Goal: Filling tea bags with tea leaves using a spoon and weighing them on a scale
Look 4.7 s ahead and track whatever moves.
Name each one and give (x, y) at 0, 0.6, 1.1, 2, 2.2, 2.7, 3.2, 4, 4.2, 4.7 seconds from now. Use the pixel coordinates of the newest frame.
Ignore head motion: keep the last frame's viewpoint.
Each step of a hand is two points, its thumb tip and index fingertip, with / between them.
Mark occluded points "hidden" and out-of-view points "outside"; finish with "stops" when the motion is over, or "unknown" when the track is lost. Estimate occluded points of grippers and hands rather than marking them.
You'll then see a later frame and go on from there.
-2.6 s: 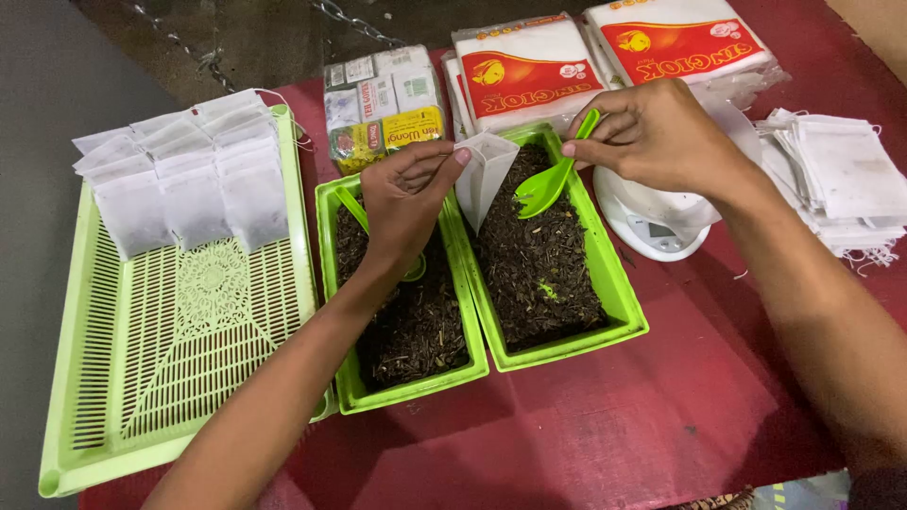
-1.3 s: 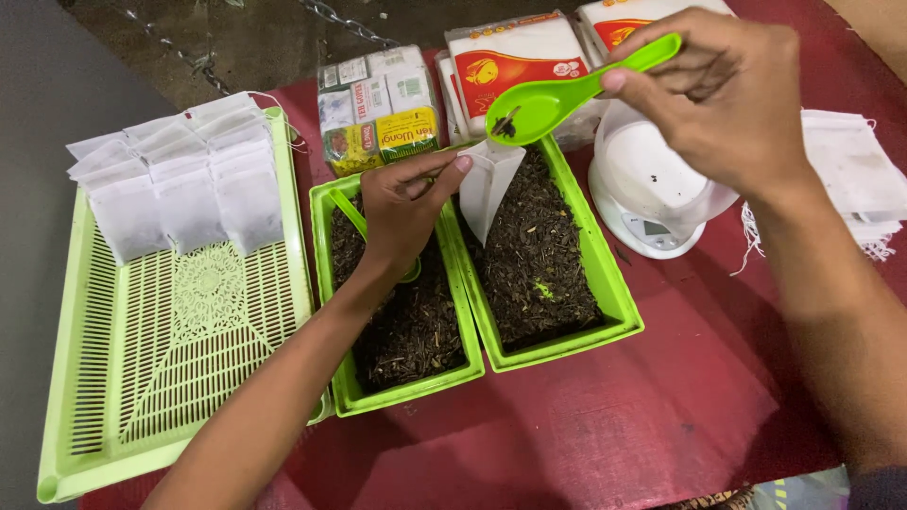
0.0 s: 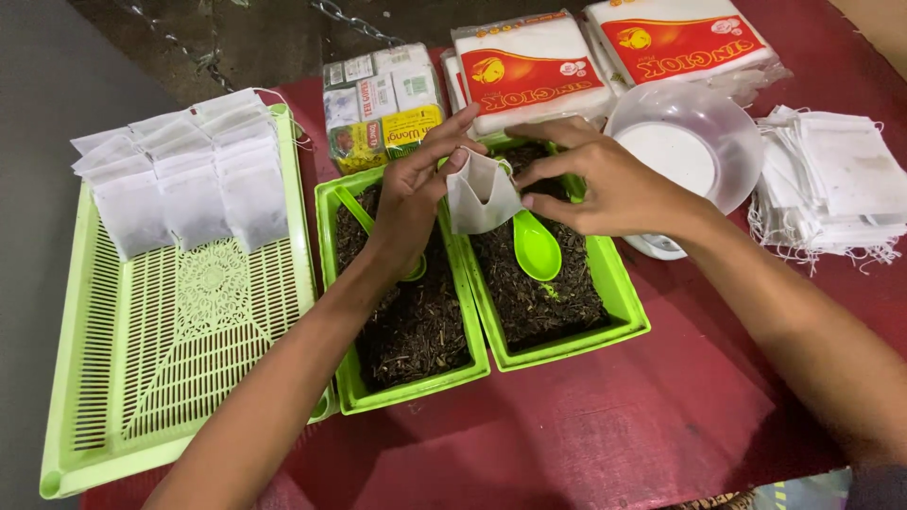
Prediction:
white drawstring tea bag: (480, 194) (510, 106) (509, 119) (497, 121) (501, 123) (515, 152) (486, 163) (485, 187) (489, 184) (496, 190)
green plastic soup spoon: (529, 231) (540, 281) stops
left hand: (463, 154)/(486, 149) (480, 165)/(473, 145) (484, 165)/(471, 155) (493, 172)/(486, 164) (493, 173)/(485, 162) (492, 181)/(486, 154) (480, 168)/(469, 143) (491, 184)/(487, 171) (490, 185)/(486, 167) (480, 174)/(482, 163)
right hand: (525, 207)/(513, 196) (536, 152)/(531, 143) (537, 156)/(531, 145) (522, 186)/(509, 157) (522, 184)/(512, 165) (523, 181)/(509, 159) (524, 196)/(498, 161) (514, 184)/(506, 158) (517, 185)/(510, 149) (515, 176)/(505, 168)

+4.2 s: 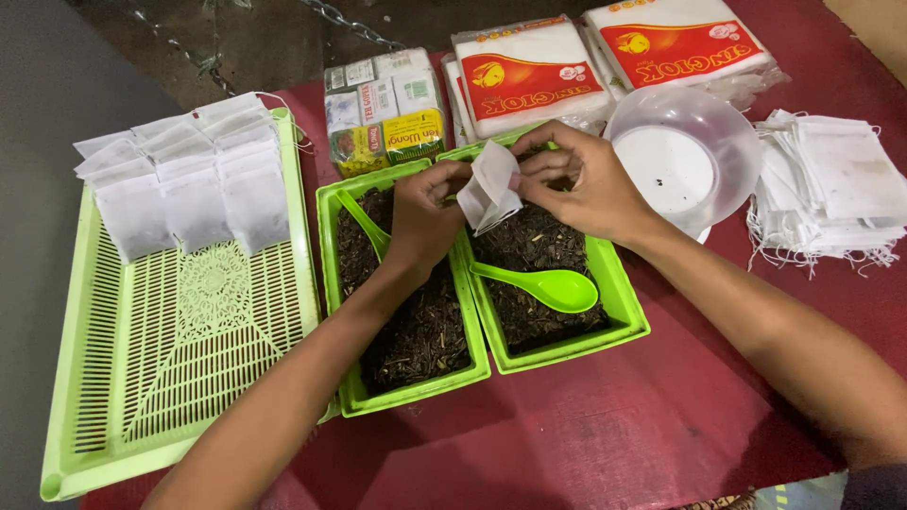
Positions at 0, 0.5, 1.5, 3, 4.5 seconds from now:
white drawstring tea bag: (489, 188) (496, 195) (500, 177) (500, 163) (509, 171)
left hand: (490, 189)/(486, 171) (480, 178)/(482, 168) (503, 193)/(500, 163) (498, 172)/(467, 136) (487, 166)/(484, 158)
right hand: (517, 189)/(510, 154) (515, 180)/(505, 172) (521, 191)/(529, 164) (515, 201)/(514, 185) (522, 188)/(519, 149)

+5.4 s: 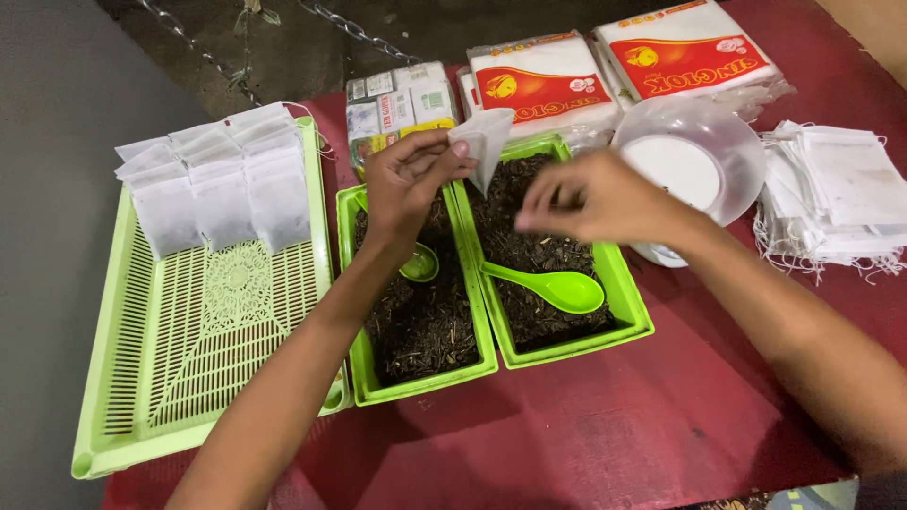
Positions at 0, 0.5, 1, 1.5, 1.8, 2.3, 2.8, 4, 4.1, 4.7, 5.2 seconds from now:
white drawstring tea bag: (485, 144) (476, 146) (475, 154) (481, 154) (490, 165) (492, 167) (494, 168) (501, 176) (500, 182) (510, 186) (485, 167)
green plastic soup spoon: (547, 286) (540, 269) (523, 260) (543, 181) (572, 197) (580, 212) (581, 210) (570, 169) (576, 154) (570, 115) (573, 121)
left hand: (464, 147)/(459, 135) (452, 138)/(449, 128) (452, 137)/(448, 124) (458, 145)/(457, 130) (471, 157)/(473, 139) (475, 160)/(476, 141) (476, 158)/(478, 142) (489, 170)/(488, 158) (494, 174)/(490, 162) (495, 175)/(495, 162) (467, 158)/(466, 144)
right hand: (524, 225)/(521, 209) (512, 246)/(509, 234) (520, 237)/(509, 229) (557, 168)/(559, 166) (558, 163)/(572, 164) (559, 183)/(596, 182) (568, 191)/(593, 187) (590, 136)/(589, 131) (599, 120)/(600, 115) (588, 124)/(601, 109) (586, 117)/(601, 102)

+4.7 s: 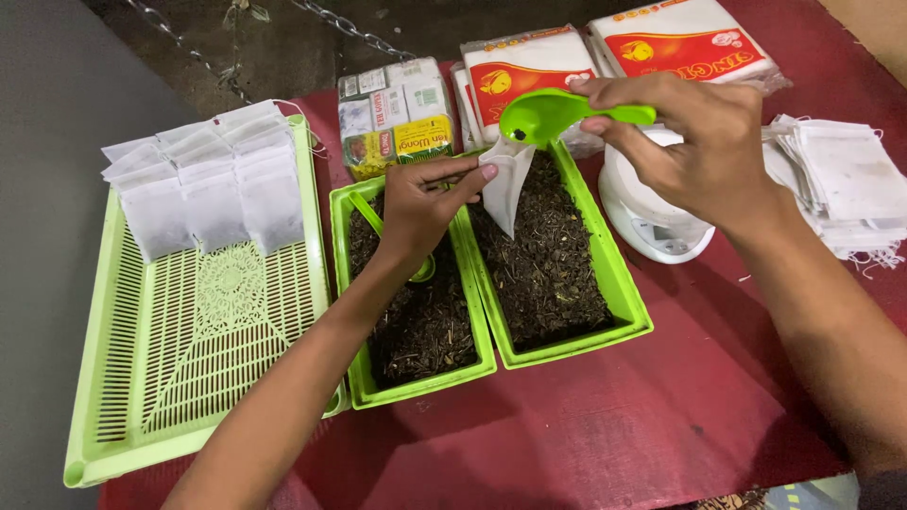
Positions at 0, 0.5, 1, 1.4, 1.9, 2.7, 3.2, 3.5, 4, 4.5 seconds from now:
white drawstring tea bag: (506, 183) (480, 164) (468, 159) (466, 161) (477, 162) (492, 167) (501, 189) (508, 192) (505, 186) (475, 158)
green plastic soup spoon: (567, 111) (569, 116) (556, 194) (540, 215) (538, 219) (543, 210) (584, 122) (583, 109) (571, 110) (549, 166)
left hand: (491, 172)/(491, 159) (462, 155)/(461, 140) (453, 144)/(440, 150) (453, 144)/(443, 139) (465, 152)/(453, 149) (474, 157)/(468, 142) (485, 169)/(483, 158) (489, 172)/(489, 155) (484, 167)/(485, 152) (457, 143)/(454, 133)
right hand: (586, 119)/(598, 103) (583, 112)/(598, 96) (551, 189)/(569, 175) (533, 212)/(549, 198) (532, 214)/(548, 198) (562, 189)/(550, 176) (614, 94)/(637, 76) (601, 98)/(633, 80) (590, 114)/(608, 103) (548, 176)/(542, 172)

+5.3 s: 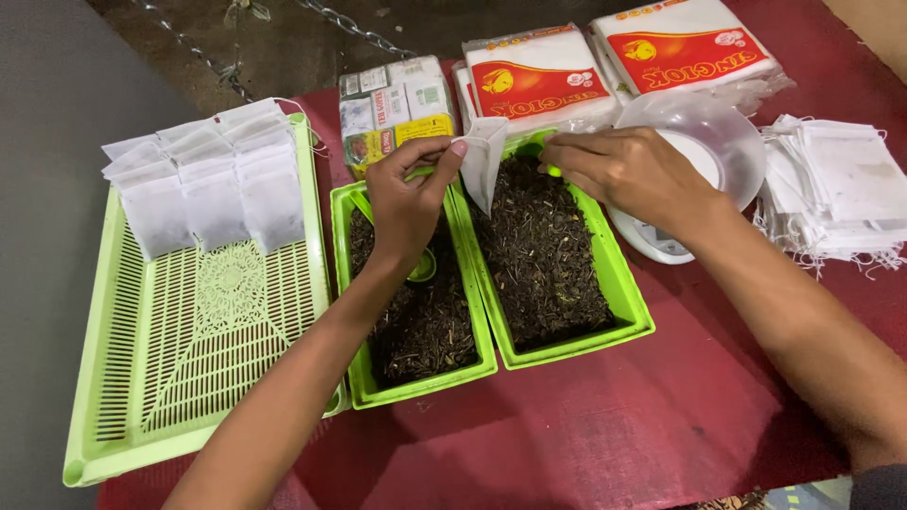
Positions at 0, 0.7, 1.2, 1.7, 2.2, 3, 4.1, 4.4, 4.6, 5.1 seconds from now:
white drawstring tea bag: (483, 160) (472, 159) (473, 161) (471, 158) (474, 160) (477, 156) (478, 157) (478, 157) (485, 166) (501, 192)
green plastic soup spoon: (543, 159) (531, 156) (542, 155) (544, 170) (581, 169) (568, 170) (570, 151) (579, 135) (588, 125) (589, 145)
left hand: (459, 142)/(457, 135) (450, 139)/(447, 128) (452, 139)/(451, 129) (453, 141)/(454, 139) (453, 142)/(454, 140) (456, 145)/(459, 132) (453, 143)/(455, 128) (459, 145)/(458, 124) (472, 152)/(469, 134) (504, 183)/(502, 165)
right hand: (562, 166)/(548, 164) (544, 173)/(537, 164) (538, 167)/(535, 160) (561, 186)/(554, 168) (578, 160)/(584, 127) (572, 166)/(587, 140) (577, 127)/(594, 124) (594, 110)/(608, 102) (611, 86)/(631, 80) (602, 108)/(617, 99)

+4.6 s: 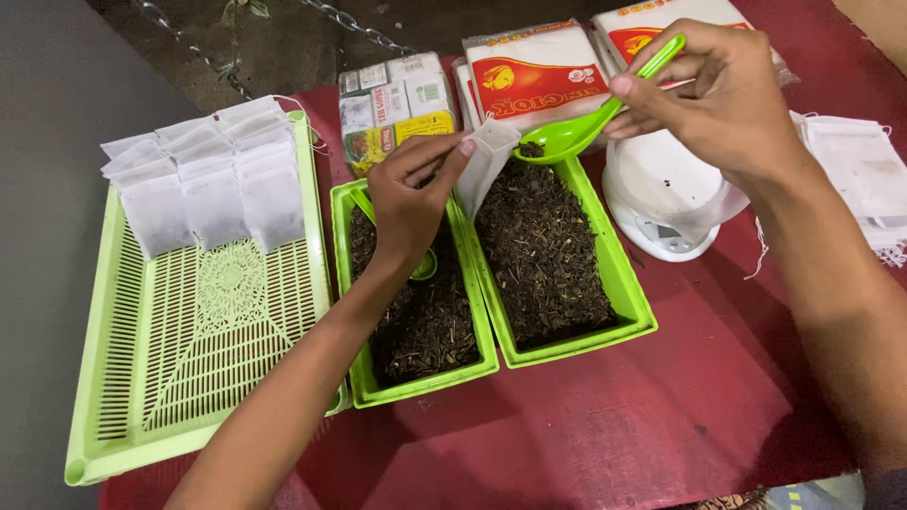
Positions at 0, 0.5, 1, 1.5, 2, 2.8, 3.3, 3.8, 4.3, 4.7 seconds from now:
white drawstring tea bag: (485, 164) (501, 191) (500, 194) (490, 195) (504, 198) (490, 162) (510, 178) (503, 166) (478, 160) (478, 159)
green plastic soup spoon: (588, 123) (590, 143) (546, 163) (558, 146) (533, 155) (571, 109) (553, 220) (552, 193) (591, 225) (561, 187)
left hand: (471, 150)/(468, 132) (504, 181)/(502, 163) (506, 178)/(498, 162) (506, 170)/(494, 163) (508, 173)/(500, 173) (479, 154)/(470, 146) (490, 163)/(487, 154) (480, 157)/(476, 136) (459, 143)/(455, 130) (457, 143)/(453, 132)
right hand: (612, 84)/(632, 78) (603, 106)/(618, 97) (557, 199)/(557, 172) (572, 137)/(589, 109) (565, 188)/(545, 174) (602, 107)/(602, 111) (543, 181)/(543, 156) (551, 159)/(552, 151) (565, 192)/(590, 193) (549, 172)/(595, 165)

